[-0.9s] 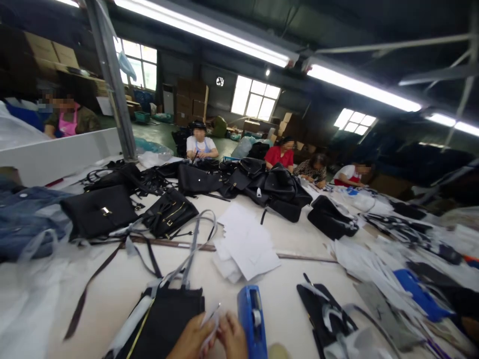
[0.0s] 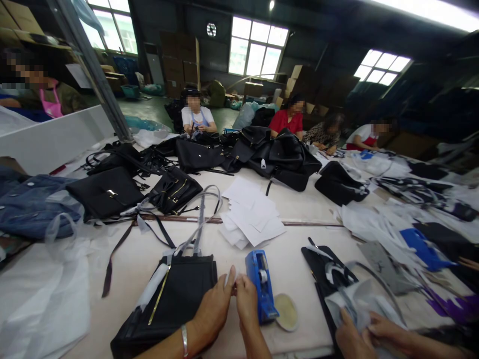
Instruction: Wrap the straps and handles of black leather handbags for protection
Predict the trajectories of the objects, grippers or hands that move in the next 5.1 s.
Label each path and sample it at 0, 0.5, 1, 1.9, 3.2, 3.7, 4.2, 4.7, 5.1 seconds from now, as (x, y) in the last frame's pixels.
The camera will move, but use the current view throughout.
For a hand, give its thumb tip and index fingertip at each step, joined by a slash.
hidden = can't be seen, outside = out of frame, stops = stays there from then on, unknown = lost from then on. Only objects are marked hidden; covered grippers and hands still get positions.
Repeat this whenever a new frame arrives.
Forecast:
white wrapping paper piece: (229, 279) (226, 292) (220, 294) (216, 296) (226, 290) (216, 294) stops
left hand: (219, 296)/(233, 268) (232, 281)/(233, 277) (230, 283)/(229, 289) (226, 283)/(226, 290) (232, 287)/(232, 296) (216, 291)/(221, 303) (220, 292)/(220, 301) stops
right hand: (235, 274)/(233, 274) (238, 277)/(232, 286) (275, 301)/(276, 313) unknown

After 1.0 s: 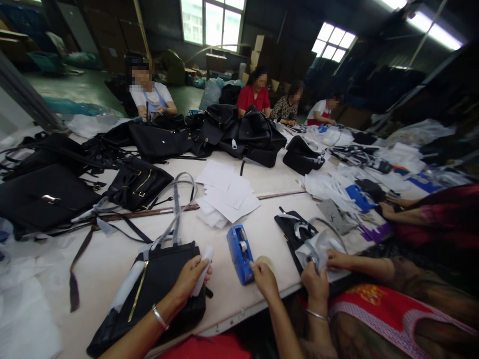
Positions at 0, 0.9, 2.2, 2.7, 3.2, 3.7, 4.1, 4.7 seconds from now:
left hand: (211, 258)/(211, 264) (206, 259)/(208, 266) (213, 261)/(215, 269) (197, 269)/(204, 278) (202, 268)/(204, 276) stops

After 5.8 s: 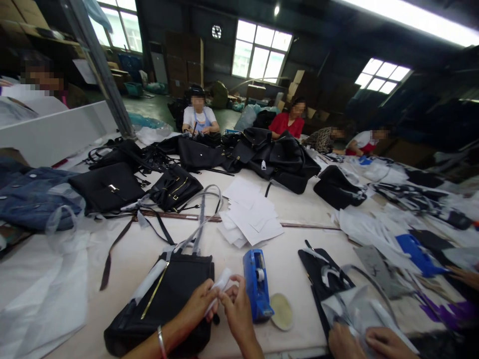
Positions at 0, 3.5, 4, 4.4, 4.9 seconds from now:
white wrapping paper piece: (220, 288) hidden hidden (272, 210) (272, 210)
black leather backpack with gold zipper: (175, 187) (161, 172) (146, 164) (153, 234) (141, 281)
right hand: (224, 293)/(229, 280) (187, 181)/(195, 175) (188, 168)/(194, 172) unknown

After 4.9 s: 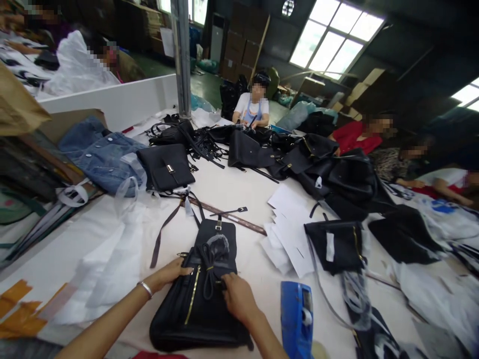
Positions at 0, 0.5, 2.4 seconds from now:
black leather backpack with gold zipper: (201, 294) (199, 297) (218, 258)
left hand: (195, 272)/(199, 268) (203, 259)/(214, 254) (164, 162)/(166, 168)
right hand: (228, 294)/(222, 282) (222, 270)/(214, 251) (235, 235)/(230, 244)

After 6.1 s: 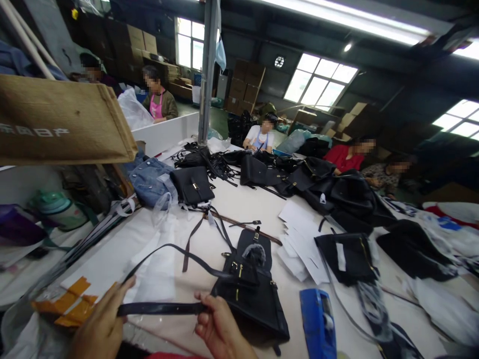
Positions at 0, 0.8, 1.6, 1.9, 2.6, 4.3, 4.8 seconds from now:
black leather backpack with gold zipper: (251, 289) (246, 292) (245, 281) stops
clear plastic strap sleeve: (153, 244) (153, 244) (153, 244) (145, 256) (144, 252) hidden hidden
right hand: (202, 295)/(202, 296) (233, 278)/(238, 287) (203, 262)/(203, 267) (163, 295)/(164, 298) (150, 281)/(159, 279) outside outside

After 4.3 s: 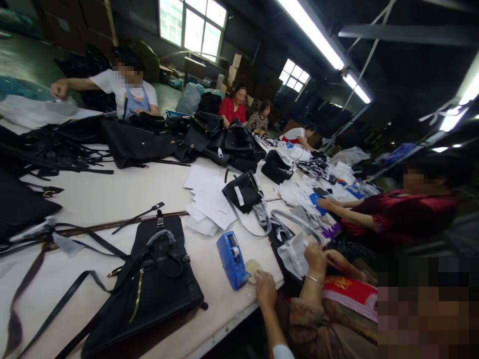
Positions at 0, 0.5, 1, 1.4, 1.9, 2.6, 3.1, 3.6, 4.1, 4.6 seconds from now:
black leather backpack with gold zipper: (150, 289) (150, 289) (150, 289) (150, 289) (150, 289) (105, 299) (34, 340) (68, 325) (30, 322) outside
right hand: (259, 274)/(257, 272) (301, 284)/(299, 279) unknown

